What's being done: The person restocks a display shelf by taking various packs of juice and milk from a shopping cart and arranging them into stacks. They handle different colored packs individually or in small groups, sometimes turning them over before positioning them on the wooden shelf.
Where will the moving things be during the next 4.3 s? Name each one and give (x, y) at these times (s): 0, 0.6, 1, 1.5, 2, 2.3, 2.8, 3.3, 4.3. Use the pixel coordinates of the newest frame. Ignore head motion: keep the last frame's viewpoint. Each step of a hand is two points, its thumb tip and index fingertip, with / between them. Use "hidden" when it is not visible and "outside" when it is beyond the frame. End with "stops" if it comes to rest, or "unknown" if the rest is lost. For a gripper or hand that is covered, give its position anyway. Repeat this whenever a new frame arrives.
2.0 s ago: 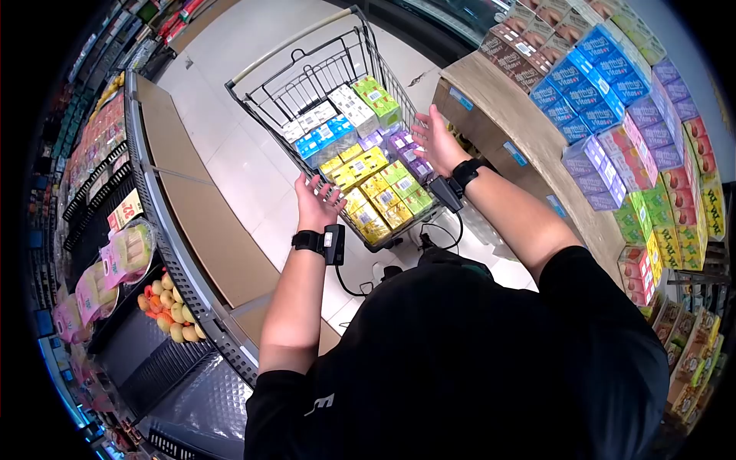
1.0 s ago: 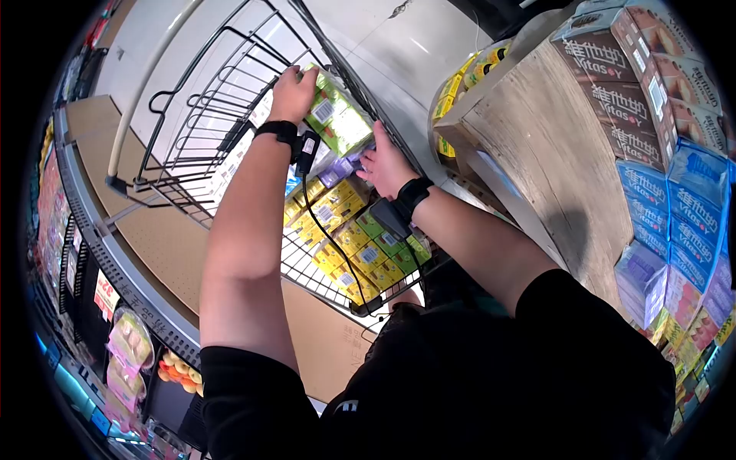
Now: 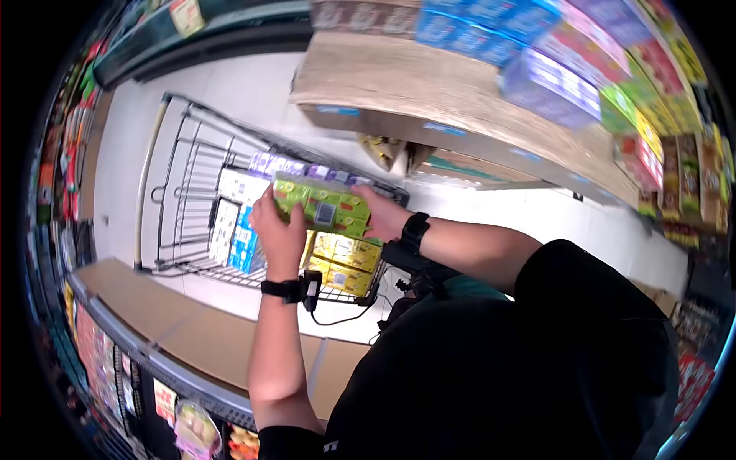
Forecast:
green juice carton pack: (322, 207) (577, 220) (631, 178) (621, 154) (619, 139) (614, 129) stops
left hand: (296, 203)/(274, 183) (566, 226)/(567, 172) (607, 181)/(610, 139) (607, 162)/(591, 141) (603, 141)/(583, 145) (593, 129)/(581, 146) (522, 189)/(523, 191) (324, 303)/(335, 298) (218, 238)/(221, 235)
right hand: (353, 183)/(341, 198) (611, 200)/(579, 216) (662, 167)/(644, 175) (642, 169)/(627, 174) (634, 160)/(613, 158) (635, 150)/(613, 148) (593, 173)/(579, 183) (422, 230)/(417, 238) (263, 182)/(279, 181)

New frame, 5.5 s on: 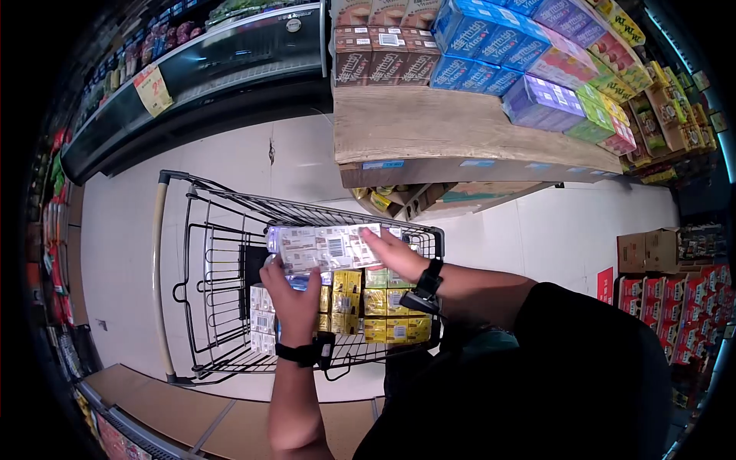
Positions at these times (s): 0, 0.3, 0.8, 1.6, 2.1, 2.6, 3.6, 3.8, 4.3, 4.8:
white and brown milk carton pack: (328, 247) (391, 205) (451, 84) (384, 9) (387, 12) (386, 15) (387, 27) stops
left hand: (315, 269)/(282, 251) (369, 239)/(331, 206) (424, 94)/(375, 65) (357, 16)/(327, 4) (367, 12)/(327, 2) outside (218, 284)/(223, 278) (252, 332)/(255, 333) (267, 322)/(257, 340) (262, 321)/(260, 341)
right hand: (365, 226)/(356, 228) (459, 159)/(429, 184) (528, 82)/(503, 78) (423, 17)/(441, 0) (428, 32)/(429, 30) outside (300, 185)/(294, 201) (263, 259)/(269, 262) (260, 303)/(260, 286) (257, 301)/(261, 284)

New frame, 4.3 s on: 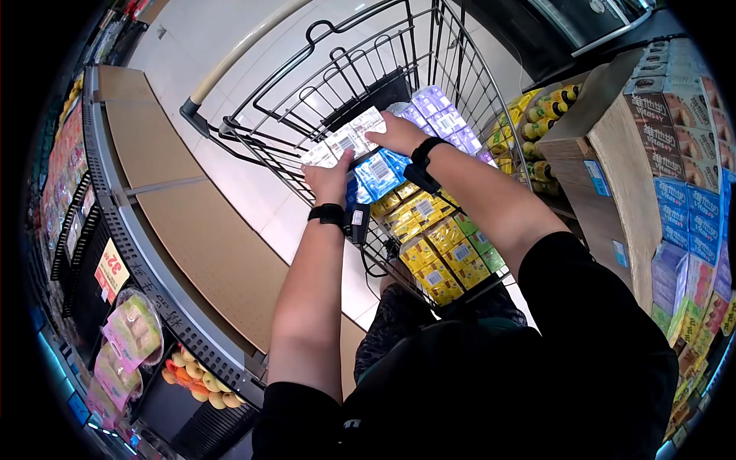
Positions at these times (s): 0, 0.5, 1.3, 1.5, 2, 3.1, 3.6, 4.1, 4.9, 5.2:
white and brown milk carton pack: (344, 140) (345, 137) (638, 122) (714, 181) hidden hidden hidden hidden hidden hidden
blue milk carton pack: (379, 174) (379, 174) (379, 174) (379, 174) (379, 174) (379, 174) (386, 171) (376, 171) (645, 262) (687, 328)
left hand: (347, 152)/(314, 157) (346, 147)/(316, 160) (635, 145)/(603, 57) unknown
right hand: (366, 132)/(378, 118) (367, 127)/(381, 118) (697, 163)/(661, 162) unknown

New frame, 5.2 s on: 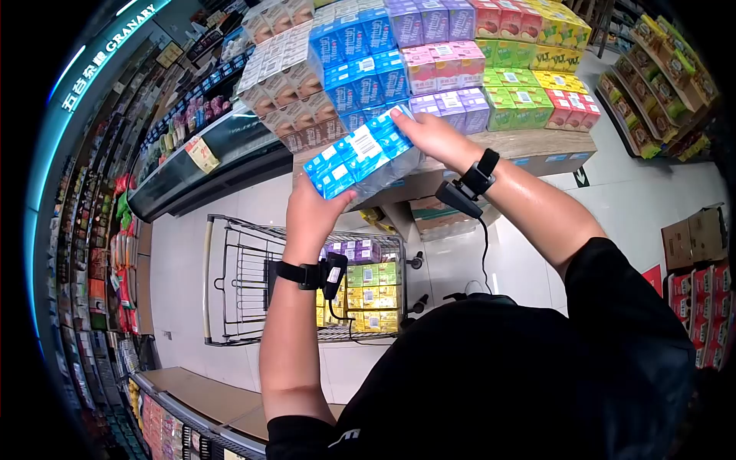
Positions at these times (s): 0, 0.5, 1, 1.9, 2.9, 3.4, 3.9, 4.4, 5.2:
blue milk carton pack: (360, 156) (439, 76) (370, 32) (356, 43) (351, 53) stops
left hand: (353, 191)/(322, 170) (422, 101)/(390, 74) (354, 52)/(330, 36) (334, 62)/(314, 41) (344, 240)/(340, 227) (337, 389)/(326, 367) (296, 398)/(296, 386) (313, 340)/(318, 335) (337, 267)/(343, 269)
right hand: (393, 109)/(396, 130) (481, 66)/(474, 63) (404, 39)/(401, 29) (382, 38)/(393, 31) (504, 103)/(494, 104) (467, 168)/(454, 172) (342, 272)/(336, 275) (377, 248)/(377, 253) (384, 257)/(391, 266)

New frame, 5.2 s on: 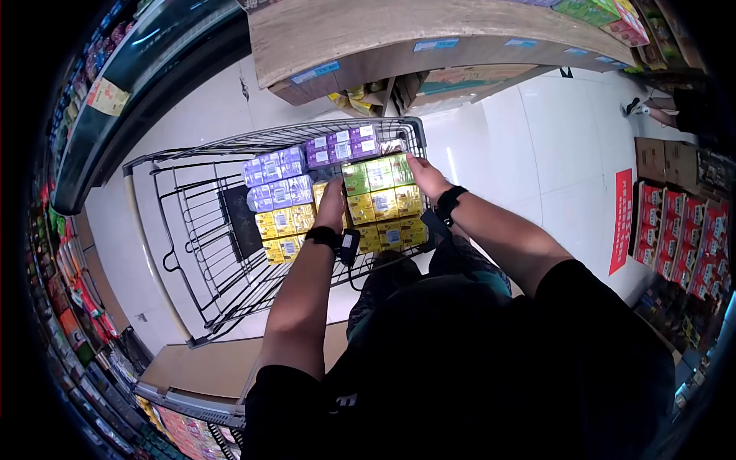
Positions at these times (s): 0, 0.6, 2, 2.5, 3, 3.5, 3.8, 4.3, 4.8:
green juice carton pack: (378, 174) (378, 175) (654, 130) (654, 77) outside outside outside outside outside
left hand: (339, 174)/(340, 175) (359, 165)/(351, 172) (663, 157)/(663, 115) (668, 86)/(657, 53) unknown
right hand: (408, 150)/(407, 160) (399, 151)/(416, 159) (691, 142)/(673, 148) (685, 96)/(679, 104) unknown

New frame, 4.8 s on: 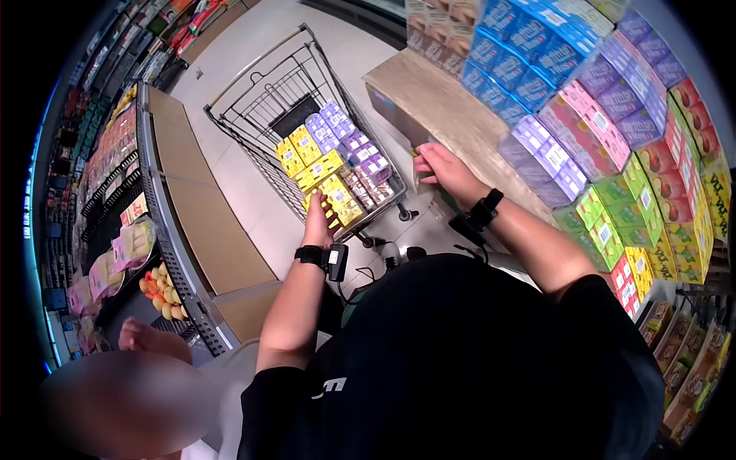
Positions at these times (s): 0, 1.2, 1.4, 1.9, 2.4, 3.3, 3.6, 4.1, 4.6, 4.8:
yellow juice carton pack: (342, 199) (352, 214) (351, 214) (369, 185) (529, 251) (582, 286) (581, 285) (617, 305) (652, 265) (650, 264)
left hand: (319, 187)/(328, 192) (336, 176)/(328, 181) (338, 176)/(329, 176) (343, 172)/(338, 135) (518, 244)/(536, 217) (582, 292)/(592, 264) (582, 300)/(592, 274) (620, 322)/(630, 299) (652, 279)/(651, 258) (648, 278)/(650, 257)
right hand: (424, 146)/(415, 150) (353, 186)/(352, 201) (348, 199)/(349, 205) (376, 168)/(386, 173) (561, 270)/(564, 272) (616, 330)/(614, 323) (610, 327)/(617, 317) (636, 351)/(644, 340) (672, 304)/(672, 293) (668, 306)/(672, 293)

